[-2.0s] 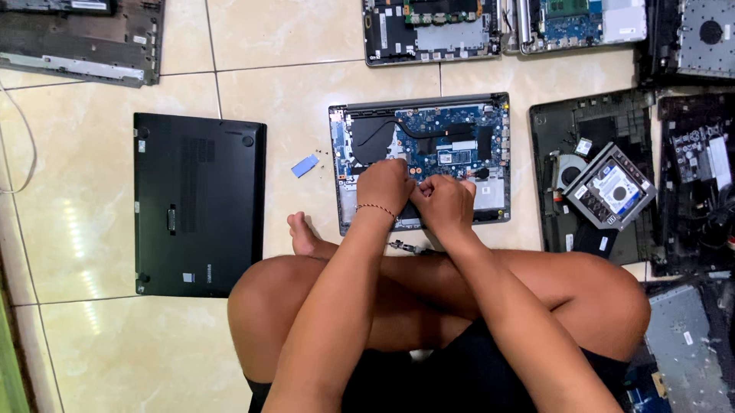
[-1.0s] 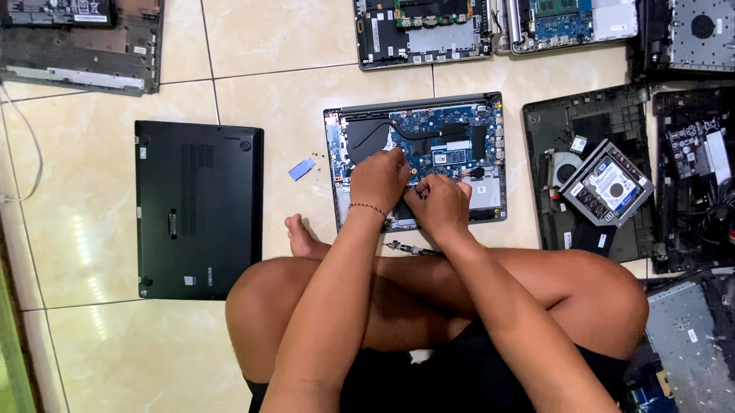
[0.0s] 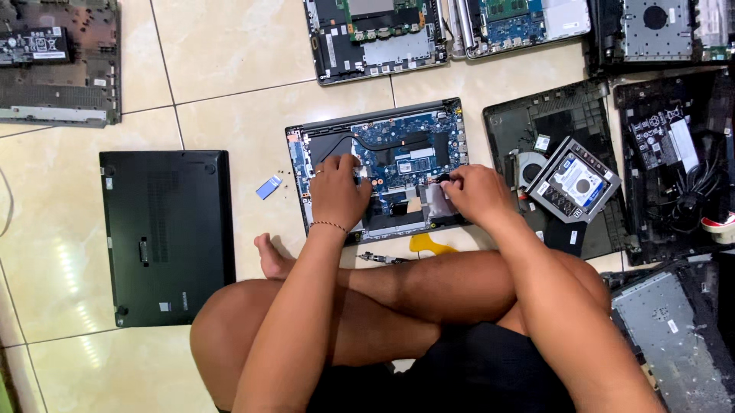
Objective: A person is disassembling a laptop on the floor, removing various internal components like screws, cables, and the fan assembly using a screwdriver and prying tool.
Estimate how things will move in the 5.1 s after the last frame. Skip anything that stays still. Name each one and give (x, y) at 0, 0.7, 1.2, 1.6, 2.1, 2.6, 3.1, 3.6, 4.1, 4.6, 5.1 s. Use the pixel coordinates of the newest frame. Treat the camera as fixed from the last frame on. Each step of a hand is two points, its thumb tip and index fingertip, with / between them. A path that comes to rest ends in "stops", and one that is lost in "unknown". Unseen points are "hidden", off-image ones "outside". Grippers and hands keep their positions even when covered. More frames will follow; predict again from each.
left hand: (363, 181)/(354, 167) (377, 187)/(373, 172) (377, 189)/(373, 174) (382, 195)/(379, 179) (387, 208)/(396, 186) (386, 212)/(402, 187) (387, 213)/(403, 188) (387, 214)/(405, 188) (385, 210)/(400, 187) (362, 182)/(349, 158) (367, 180)/(356, 156)
right hand: (448, 185)/(450, 178) (452, 179)/(451, 180) (448, 186)/(451, 186) (426, 189)/(430, 184) (428, 186)/(430, 182) (428, 186)/(429, 184) (428, 189)/(430, 191) (432, 197)/(437, 195) (462, 191)/(459, 183) (459, 190)/(455, 181) (447, 195)/(443, 182)

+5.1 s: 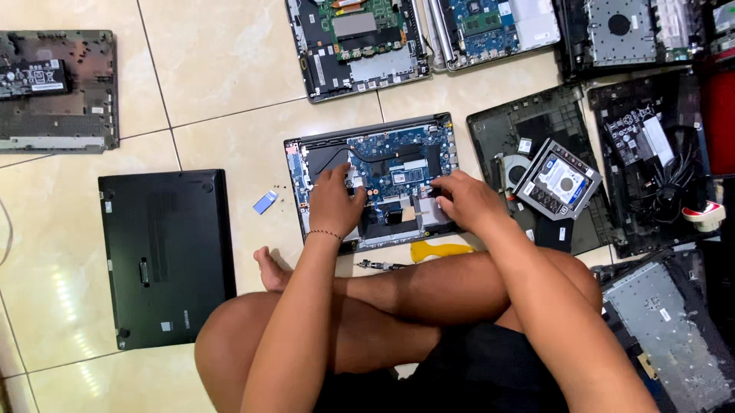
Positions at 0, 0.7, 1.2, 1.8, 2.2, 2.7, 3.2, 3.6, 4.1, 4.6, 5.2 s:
left hand: (360, 190)/(349, 167) (359, 194)/(350, 183) (345, 200)/(341, 186) (366, 192)/(356, 184) (360, 192)/(354, 185) (329, 183)/(312, 170) (314, 183)/(306, 174) (315, 183)/(308, 174) (310, 179)/(308, 174) (313, 176)/(312, 175) (310, 176)/(310, 179)
right hand: (438, 200)/(433, 188) (440, 196)/(439, 193) (407, 193)/(405, 184) (404, 189)/(402, 177) (399, 199)/(398, 177) (397, 193)/(394, 172) (414, 173)/(413, 152) (412, 173)/(410, 151) (412, 177)/(409, 154) (408, 180)/(407, 156) (380, 195)/(377, 179)

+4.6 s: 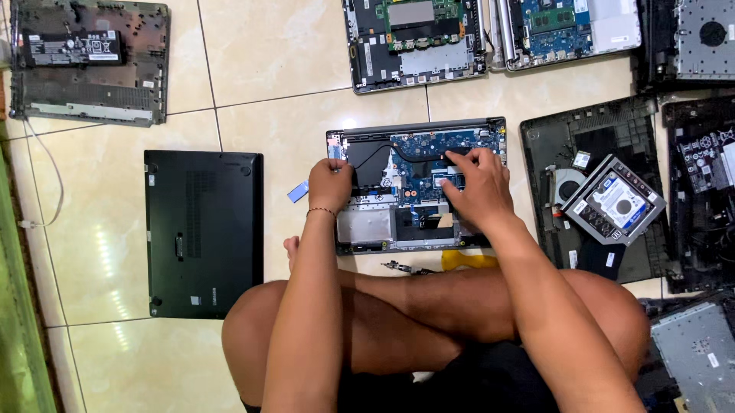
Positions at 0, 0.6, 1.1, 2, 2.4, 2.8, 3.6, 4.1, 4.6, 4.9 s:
open laptop with blue motherboard: (417, 185) (417, 185) (417, 185) (415, 177) (412, 172) (415, 171) (414, 167) (415, 168) (408, 172) (407, 173)
left hand: (349, 169)/(348, 168) (347, 170)/(347, 173) (349, 173)/(346, 176) (372, 193)/(348, 170) (418, 201)/(390, 180) (416, 180)/(392, 173) (406, 182)/(392, 173) (411, 184)/(393, 172) (407, 181)/(387, 172) (413, 177)/(388, 174)
right hand: (447, 184)/(449, 157) (417, 197)/(416, 179) (404, 209)/(409, 197) (404, 201)/(414, 198) (487, 202)/(491, 184) (491, 167)/(502, 143) (497, 164)/(503, 140) (497, 162)/(503, 139) (491, 160)/(499, 146) (491, 158)/(498, 147)

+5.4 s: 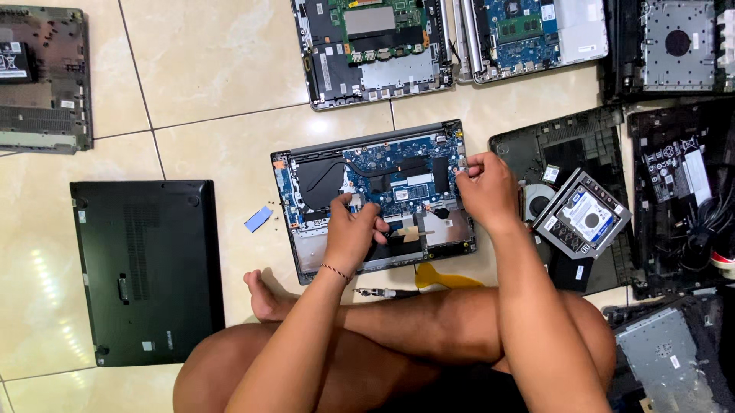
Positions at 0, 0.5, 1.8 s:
left hand: (374, 206)/(352, 200) (381, 207)/(353, 200) (395, 229)/(391, 203)
right hand: (461, 177)/(469, 166) (457, 175)/(468, 164) (422, 222)/(422, 234)

